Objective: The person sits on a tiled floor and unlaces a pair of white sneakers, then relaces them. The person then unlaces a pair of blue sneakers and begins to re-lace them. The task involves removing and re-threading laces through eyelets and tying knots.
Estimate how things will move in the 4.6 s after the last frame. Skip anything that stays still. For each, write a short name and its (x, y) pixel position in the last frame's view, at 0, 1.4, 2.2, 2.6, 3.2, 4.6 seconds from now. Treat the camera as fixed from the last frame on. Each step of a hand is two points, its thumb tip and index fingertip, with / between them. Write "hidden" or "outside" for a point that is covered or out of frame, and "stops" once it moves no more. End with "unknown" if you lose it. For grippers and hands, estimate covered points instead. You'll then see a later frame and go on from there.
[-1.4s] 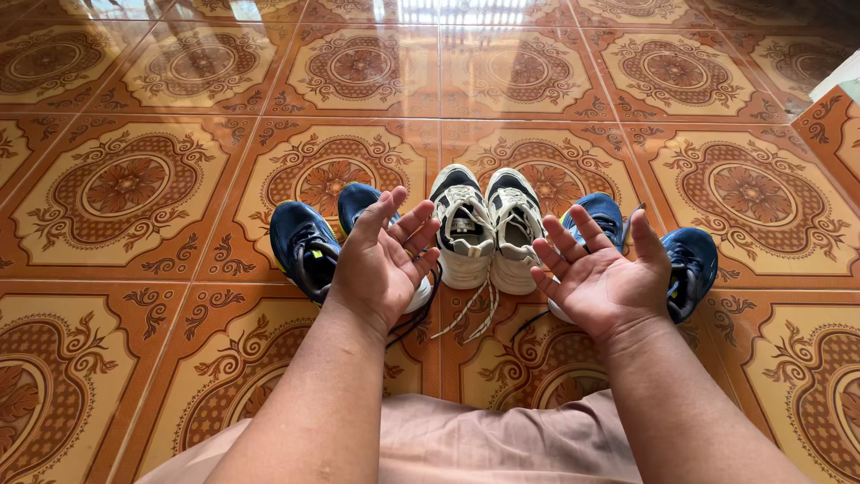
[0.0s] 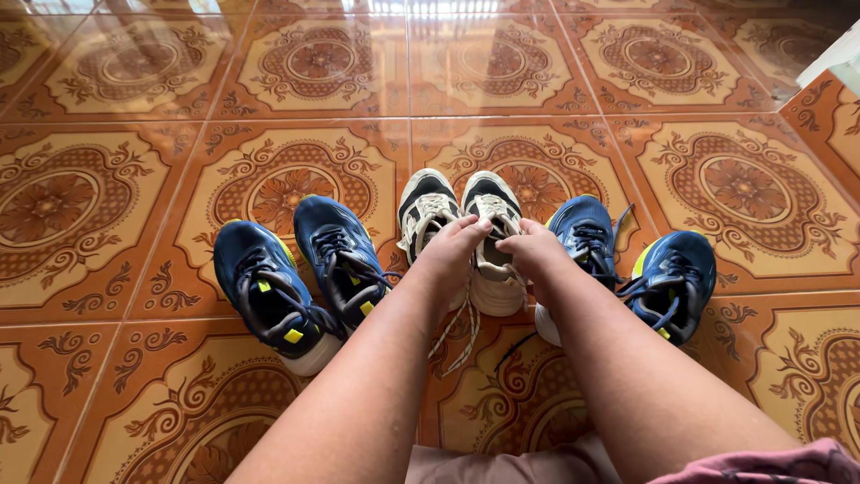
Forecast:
white and black sneaker: (494, 245) (488, 373) stops
white shoelace: (493, 219) (486, 335) (482, 331) (483, 336) (499, 342) (492, 339)
left hand: (487, 220)/(485, 215) (488, 358)/(465, 311) (476, 357)/(467, 341) (479, 363)/(467, 345) (473, 368)/(469, 349) (482, 372)/(472, 353)
right hand: (497, 244)/(502, 229) (496, 361)/(502, 326) (497, 346)/(494, 335) (492, 353)/(503, 350) (551, 269)/(567, 291) (510, 328)/(517, 328)

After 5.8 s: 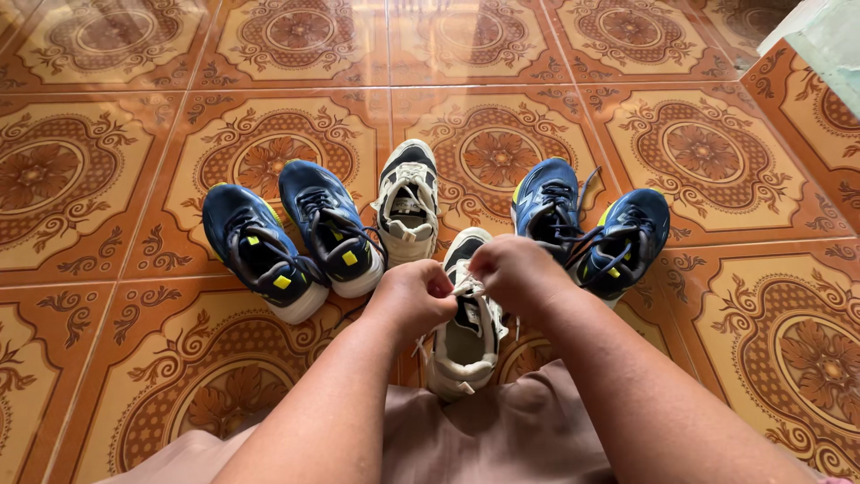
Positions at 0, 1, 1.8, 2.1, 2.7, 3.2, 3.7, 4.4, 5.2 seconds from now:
white shoelace: (470, 286) (476, 277) (478, 278) (471, 284) (468, 291) (465, 296) (480, 278) (484, 269) (483, 267)
right hand: (481, 271)/(472, 268) (515, 237)/(503, 234) (496, 258)/(475, 242) (479, 272)/(476, 271) (476, 289)/(473, 288) (471, 295)/(459, 288) (505, 242)/(505, 250) (515, 194)/(493, 221) (521, 241)/(514, 210)

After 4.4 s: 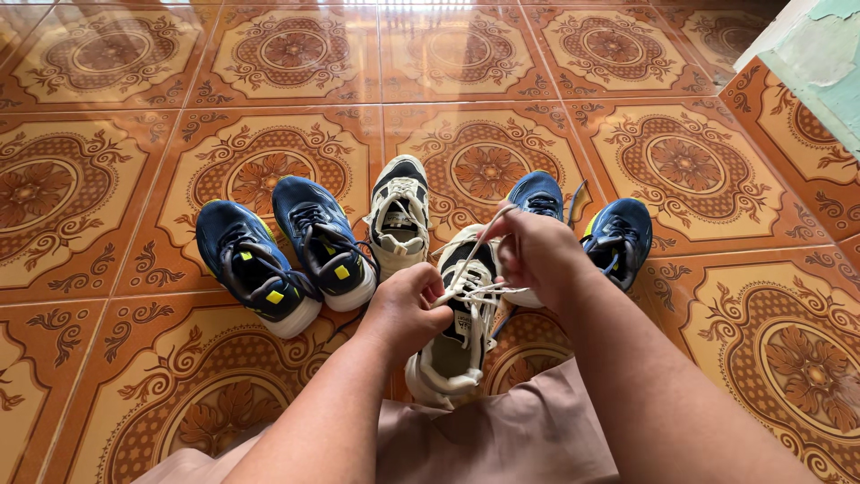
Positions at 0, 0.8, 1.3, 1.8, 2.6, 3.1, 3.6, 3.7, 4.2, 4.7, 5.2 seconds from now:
white and black sneaker: (460, 320) (453, 329) (448, 334) (451, 333) (451, 326) (451, 326) (452, 334) stops
white shoelace: (473, 280) (472, 278) (463, 275) (460, 274) (471, 275) (463, 294) (448, 296) (446, 291) (459, 299) stops
left hand: (445, 312)/(434, 299) (442, 315)/(433, 301) (438, 318)/(433, 304) (436, 322)/(432, 305) (436, 324)/(432, 299) (438, 325)/(435, 294) (438, 327)/(428, 247) (437, 332)/(420, 251) (446, 332)/(444, 275) (449, 334)/(454, 291) (451, 333)/(457, 293)
right hand: (502, 206)/(481, 232) (509, 252)/(501, 221) (457, 311)/(475, 313) (456, 314)/(455, 316) (520, 230)/(504, 228) (515, 219)/(513, 231) (441, 316)/(436, 287) (447, 301)/(453, 274) (460, 304)/(451, 300) (473, 296)/(472, 293) (475, 295)/(471, 285)

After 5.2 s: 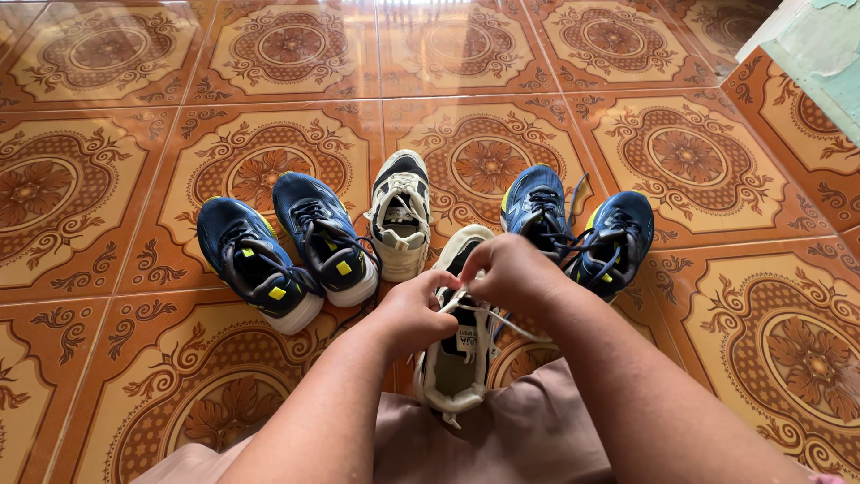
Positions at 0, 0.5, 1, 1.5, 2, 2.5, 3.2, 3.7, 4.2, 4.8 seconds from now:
white shoelace: (465, 294) (481, 284) (482, 269) (455, 294) (465, 281) (451, 283) (480, 270) (498, 282) (494, 290) (455, 288)
left hand: (450, 328)/(457, 288) (450, 327)/(454, 287) (451, 329)/(455, 287) (449, 327)/(439, 270) (448, 320)/(443, 276) (449, 317)/(442, 280) stops
right hand: (474, 289)/(471, 279) (522, 205)/(488, 215) (490, 238)/(480, 218) (465, 288)/(444, 282) (477, 263)/(470, 254) (462, 309)/(463, 299) (530, 211)/(524, 223) (522, 206)/(526, 203) (533, 267)/(530, 254) (469, 282)/(468, 283)

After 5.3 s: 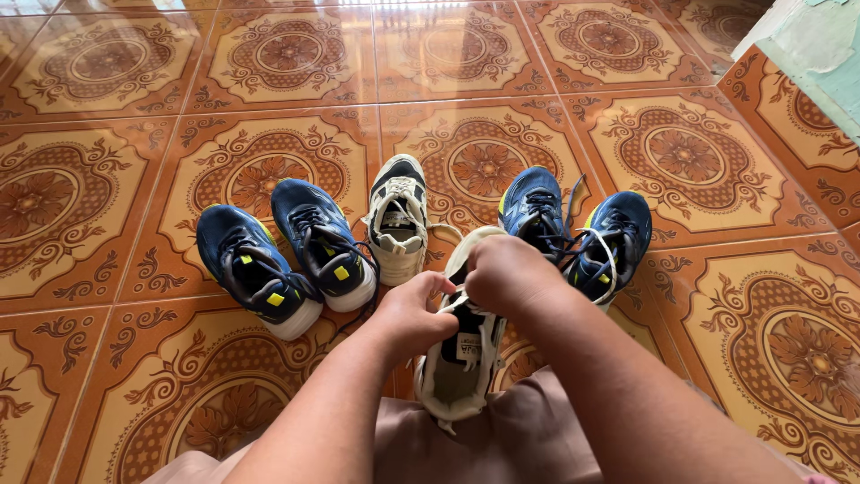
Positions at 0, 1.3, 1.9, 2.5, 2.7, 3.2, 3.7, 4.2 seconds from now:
white shoelace: (461, 296) (476, 275) (483, 271) (460, 286) (454, 284) (470, 283) (514, 254) (507, 258)
right hand: (482, 286)/(473, 286) (486, 252)/(507, 235) (516, 219)/(509, 219) (470, 299)/(472, 297) (465, 305)/(473, 301) (476, 281)/(484, 290) (605, 182)/(564, 161) (557, 222)/(584, 235)

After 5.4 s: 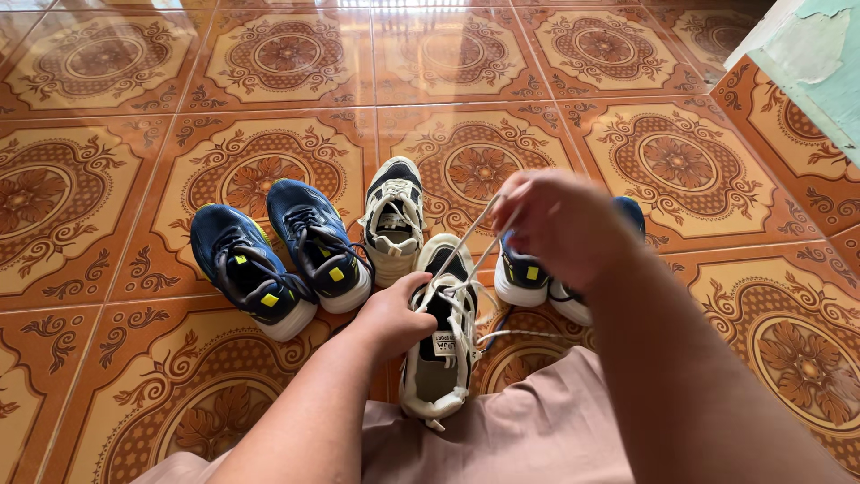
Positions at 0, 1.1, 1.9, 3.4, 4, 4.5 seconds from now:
white and black sneaker: (439, 327) (441, 326) (438, 340) (441, 323) (457, 288) (448, 214)
white shoelace: (473, 262) (439, 232) (468, 197) (513, 202) (536, 230) (480, 235)
left hand: (429, 324)/(425, 277) (454, 235)/(469, 252) (421, 148)/(464, 175) (456, 224)/(445, 223) (437, 266)/(440, 257) (430, 206)/(429, 191)
right hand: (534, 195)/(515, 209) (469, 243)/(447, 213) (444, 294)/(443, 292) (539, 163)/(502, 168) (567, 151)/(541, 147) (490, 198)/(480, 202)

